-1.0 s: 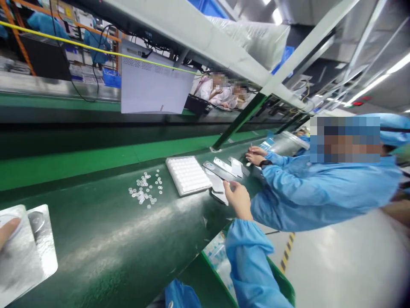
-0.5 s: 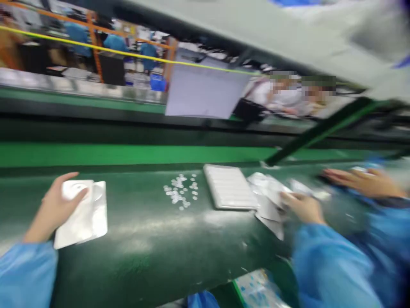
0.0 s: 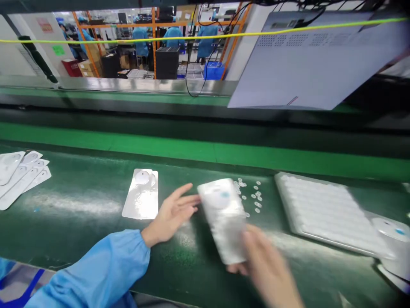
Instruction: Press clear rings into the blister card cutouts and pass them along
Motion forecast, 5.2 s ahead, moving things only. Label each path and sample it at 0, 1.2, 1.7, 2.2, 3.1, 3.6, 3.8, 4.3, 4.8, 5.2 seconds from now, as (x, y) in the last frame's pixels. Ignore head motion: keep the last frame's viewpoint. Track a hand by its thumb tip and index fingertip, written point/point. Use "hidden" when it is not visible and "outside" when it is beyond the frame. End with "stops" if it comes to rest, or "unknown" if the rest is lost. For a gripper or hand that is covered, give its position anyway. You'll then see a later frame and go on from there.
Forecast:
silver card with round cutout: (224, 221) (180, 231) (182, 232) (188, 234) (186, 232) (188, 234) (187, 235) (188, 241) stops
left hand: (187, 200)/(188, 186) (185, 206)/(193, 199) (185, 205)/(191, 195) (191, 205)/(191, 195) (188, 204)/(188, 194) (199, 228)/(202, 220) (203, 234)/(205, 228) (203, 238)/(209, 230) (204, 240)/(209, 224) (204, 243)/(196, 196)
right hand: (225, 236)/(213, 233) (194, 211)/(187, 209) (240, 221)/(239, 229) unknown

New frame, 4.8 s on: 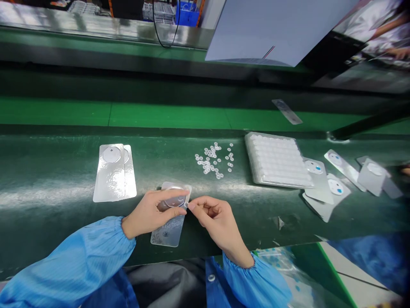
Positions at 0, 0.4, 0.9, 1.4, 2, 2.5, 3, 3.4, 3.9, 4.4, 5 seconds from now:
silver card with round cutout: (170, 215) (169, 216) (170, 215) (170, 215) (170, 216) (171, 216) (169, 213) (133, 187) (120, 176) (112, 177) (104, 177)
silver card with round cutout: (287, 111) (287, 111) (287, 111) (287, 111) (287, 111) (287, 111) (287, 111) (287, 111) (287, 111) (287, 111) (300, 74)
small clear ring: (187, 204) (181, 198) (178, 196) hidden hidden hidden hidden hidden hidden hidden hidden
left hand: (185, 210)/(189, 193) (186, 213)/(174, 168) (181, 200)/(166, 167) (183, 198)/(180, 200) (183, 199)/(180, 202) (181, 200)/(177, 201) (183, 193)/(177, 196) (141, 165)/(129, 151) (133, 163)/(103, 139) (128, 155)/(107, 136) (123, 156)/(107, 139)
right hand: (187, 205)/(187, 213) (182, 199)/(181, 205) (177, 198)/(187, 194) (177, 200)/(184, 208) (175, 202)/(184, 208) (173, 202)/(182, 205) (186, 191)/(177, 192) (186, 186)/(172, 190) (236, 176)/(231, 174) (326, 182)/(332, 187) (229, 109)/(235, 105)

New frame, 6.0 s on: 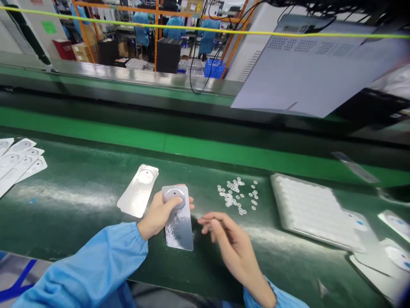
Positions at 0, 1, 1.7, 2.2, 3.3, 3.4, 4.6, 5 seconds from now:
silver card with round cutout: (177, 217) (183, 228) (202, 228) (197, 228) (196, 226) (196, 228) (198, 232) (197, 233)
left hand: (186, 199)/(185, 190) (181, 202)/(184, 205) (193, 201)/(198, 202) (191, 199)/(193, 196) (191, 200)/(186, 188) (192, 202)/(183, 186) (208, 238)/(205, 234) (205, 236)/(209, 233)
right hand: (209, 220)/(201, 219) (197, 204)/(197, 210) outside (258, 233)/(249, 223) (254, 303)/(238, 298) (246, 292)/(238, 296) (207, 233)/(202, 243) (206, 234)/(205, 243)

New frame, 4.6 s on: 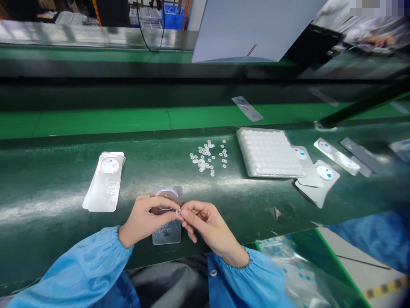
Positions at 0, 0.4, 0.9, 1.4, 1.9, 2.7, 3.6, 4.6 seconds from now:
silver card with round cutout: (167, 216) (167, 217) (166, 217) (168, 217) (166, 213) (99, 185) (94, 189) (97, 186)
silver card with round cutout: (247, 109) (247, 109) (247, 109) (247, 109) (247, 109) (247, 109) (203, 96) (157, 219)
small clear ring: (179, 212) (179, 210) (174, 199) (173, 197) hidden hidden hidden hidden
left hand: (183, 214)/(179, 211) (180, 212)/(183, 208) (175, 207)/(157, 167) (174, 205)/(153, 168) (172, 193)/(162, 171) (114, 163)/(98, 143) (111, 167)/(91, 146) (168, 186)/(176, 175)
right hand: (179, 211)/(178, 220) (178, 212)/(181, 218) (175, 201)/(175, 207) (171, 199)/(175, 206) (170, 196)/(174, 200) (188, 189)/(173, 197) (193, 99)/(194, 101) (176, 191)/(168, 186)

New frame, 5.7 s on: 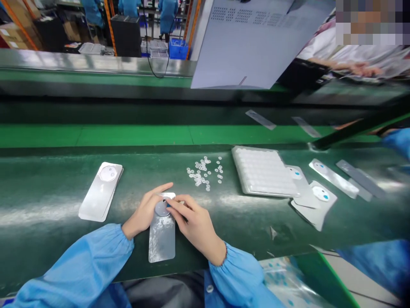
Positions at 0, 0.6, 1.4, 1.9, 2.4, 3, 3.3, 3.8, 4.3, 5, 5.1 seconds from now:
silver card with round cutout: (163, 228) (162, 224) (164, 224) (165, 223) (166, 223) (167, 220) (169, 217) (171, 219) (171, 228) stops
small clear ring: hidden hidden hidden hidden hidden hidden hidden (183, 207) (181, 211) (175, 206) (175, 206)
left hand: (162, 196)/(171, 187) (168, 205)/(170, 182) (168, 199)/(172, 185) (166, 199)/(168, 182) (166, 196)/(166, 181) (167, 193)/(164, 180) (167, 191)/(159, 177) (179, 207)/(180, 198) (181, 213)/(184, 208) (179, 216)/(173, 183) (178, 214)/(166, 178)
right hand: (172, 208)/(165, 202) (180, 204)/(174, 199) (173, 205)/(166, 202) (190, 200)/(189, 204) unknown

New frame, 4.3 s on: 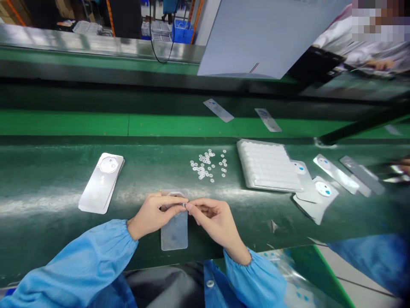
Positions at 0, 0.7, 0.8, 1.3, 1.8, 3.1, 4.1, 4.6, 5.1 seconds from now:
silver card with round cutout: (174, 221) (174, 219) (175, 219) (169, 217) (99, 180) (73, 185) stops
silver card with round cutout: (218, 110) (218, 110) (218, 110) (218, 110) (218, 110) (159, 154) (158, 202) (161, 206) (169, 203)
left hand: (185, 206)/(188, 201) (184, 210)/(177, 176) (182, 208)/(169, 170) (182, 196)/(171, 172) (108, 166)/(91, 136) (149, 169)/(143, 155) (165, 181)/(167, 184) (165, 180)/(172, 184) (178, 186)/(175, 187)
right hand: (185, 205)/(185, 212) (178, 201)/(180, 209) (178, 200)/(180, 208) (185, 197)/(180, 205) (191, 195)/(181, 203) (175, 166)/(176, 173) (172, 186)/(162, 182) (211, 186)/(209, 193) (238, 215)/(235, 209)

